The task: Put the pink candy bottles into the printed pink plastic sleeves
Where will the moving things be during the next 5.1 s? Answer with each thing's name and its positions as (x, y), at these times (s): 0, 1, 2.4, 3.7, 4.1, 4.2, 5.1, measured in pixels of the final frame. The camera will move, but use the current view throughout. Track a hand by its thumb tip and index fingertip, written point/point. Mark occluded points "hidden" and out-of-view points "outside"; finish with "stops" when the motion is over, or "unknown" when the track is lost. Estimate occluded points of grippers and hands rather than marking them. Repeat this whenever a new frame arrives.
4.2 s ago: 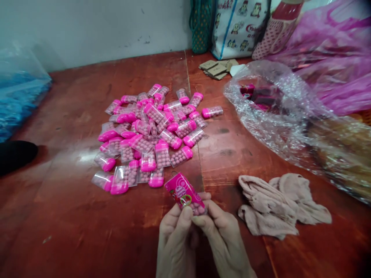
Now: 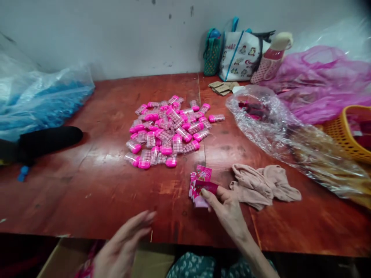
pink candy bottle: (191, 146) (191, 146) (191, 146) (191, 146) (190, 143) (192, 144) (176, 197)
printed pink plastic sleeve: (206, 188) (188, 192) (187, 190) hidden (79, 253) (99, 222) (161, 185)
left hand: (138, 235)/(144, 219) (192, 183)/(192, 187) (187, 189)/(184, 189) unknown
right hand: (203, 191)/(198, 195) (194, 201)/(192, 206) (197, 191)/(192, 204) (186, 146)/(198, 140) (187, 147)/(193, 138) (187, 148)/(190, 142) (171, 210)/(167, 190)

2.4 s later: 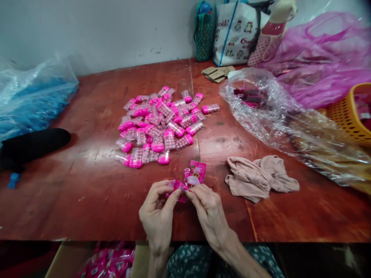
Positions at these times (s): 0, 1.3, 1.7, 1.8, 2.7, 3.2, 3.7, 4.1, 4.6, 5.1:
pink candy bottle: (184, 142) (184, 142) (182, 138) (184, 139) (163, 200) (173, 188) (175, 182) (173, 183) (165, 189) (168, 186)
printed pink plastic sleeve: (179, 190) hidden (73, 258) (89, 227) (148, 187) (156, 175) (158, 169) (161, 170) (151, 171) (159, 171)
right hand: (189, 190)/(185, 203) (178, 141)/(191, 134) (179, 142)/(186, 133) (178, 144)/(183, 137) (157, 215)/(154, 193) (168, 196)/(171, 191) (176, 191)/(170, 184) (174, 192)/(167, 185) (167, 198)/(162, 202) (169, 193)/(169, 205)

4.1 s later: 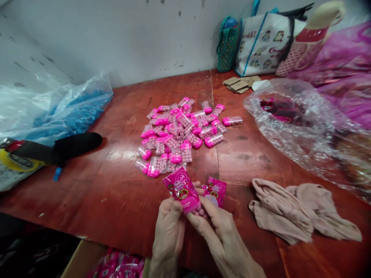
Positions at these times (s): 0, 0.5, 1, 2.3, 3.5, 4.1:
pink candy bottle: (192, 205) (183, 209) (186, 206) (184, 205) (188, 202) (187, 204)
printed pink plastic sleeve: (180, 188) (169, 187) (177, 187) (177, 187) (181, 184) (180, 185)
left hand: (181, 202)/(190, 199) (174, 194)/(181, 193) (170, 197)/(180, 198) (174, 207)/(177, 198) (177, 198)/(179, 210) (175, 205)/(180, 213)
right hand: (193, 215)/(185, 206) (185, 220)/(178, 222) (186, 214)/(185, 228) (183, 209)/(184, 224) stops

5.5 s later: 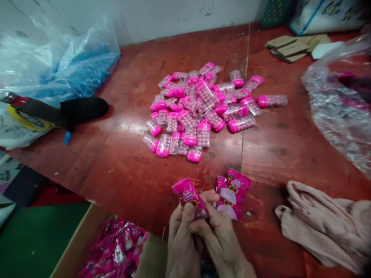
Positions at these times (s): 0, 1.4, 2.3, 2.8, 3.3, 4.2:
printed pink plastic sleeve: hidden hidden (246, 209) (227, 197) (213, 194) (215, 191)
right hand: (188, 219)/(183, 217) (273, 206)/(273, 198) (247, 212)/(243, 222) (230, 205)/(224, 217) (217, 205)/(216, 218) (227, 198)/(221, 213)

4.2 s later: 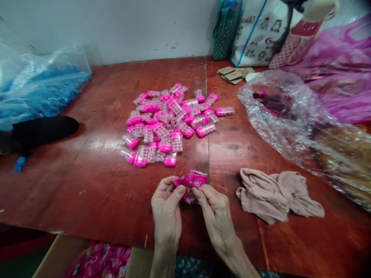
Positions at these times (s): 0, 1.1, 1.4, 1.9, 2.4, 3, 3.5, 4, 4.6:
pink candy bottle: (206, 130) (208, 140) (209, 153) (196, 186) (200, 191) (200, 194) (200, 197) (204, 200) (191, 206)
printed pink plastic sleeve: (185, 185) (160, 182) (161, 181) (174, 179) (179, 178) (186, 182) (184, 178) (185, 182) (163, 190)
left hand: (184, 185)/(177, 181) (153, 174)/(150, 173) (153, 172)/(151, 175) (168, 172)/(165, 176) (174, 174)/(173, 173) (180, 175)/(181, 175) (194, 179)/(179, 164) (201, 192)/(194, 178) (180, 196)/(179, 199)
right hand: (196, 189)/(192, 203) (202, 141)/(204, 139) (197, 158)/(206, 155) (178, 195)/(185, 188) (181, 200)/(190, 181) (186, 211)/(193, 202) (185, 216)/(202, 167) (189, 220)/(206, 164) (196, 216)/(195, 213)

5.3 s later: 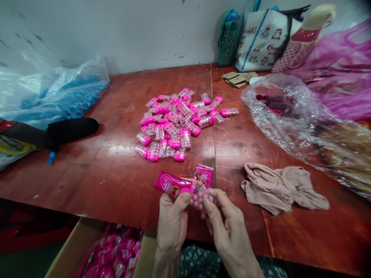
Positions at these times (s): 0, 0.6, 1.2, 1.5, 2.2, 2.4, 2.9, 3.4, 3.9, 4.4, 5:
pink candy bottle: (196, 194) (190, 195) (187, 197) (191, 197) (197, 201) (193, 196) (199, 192) (201, 193) (202, 191) (204, 191) (206, 190)
printed pink plastic sleeve: (173, 186) (171, 177) (173, 179) (181, 180) (203, 178) (198, 176) (210, 179) (211, 179) (206, 178) (207, 180) (199, 180)
left hand: (191, 190)/(193, 186) (182, 181)/(189, 178) (180, 187)/(191, 190) (188, 192)/(196, 189) (192, 200)/(201, 193) (195, 197)/(198, 190) (201, 196)/(205, 200) (201, 193)/(206, 196) (205, 194)/(205, 196) (209, 195)/(209, 191) (196, 183)/(200, 183)
right hand: (207, 204)/(199, 199) (198, 198)/(193, 208) (190, 207)/(190, 199) unknown

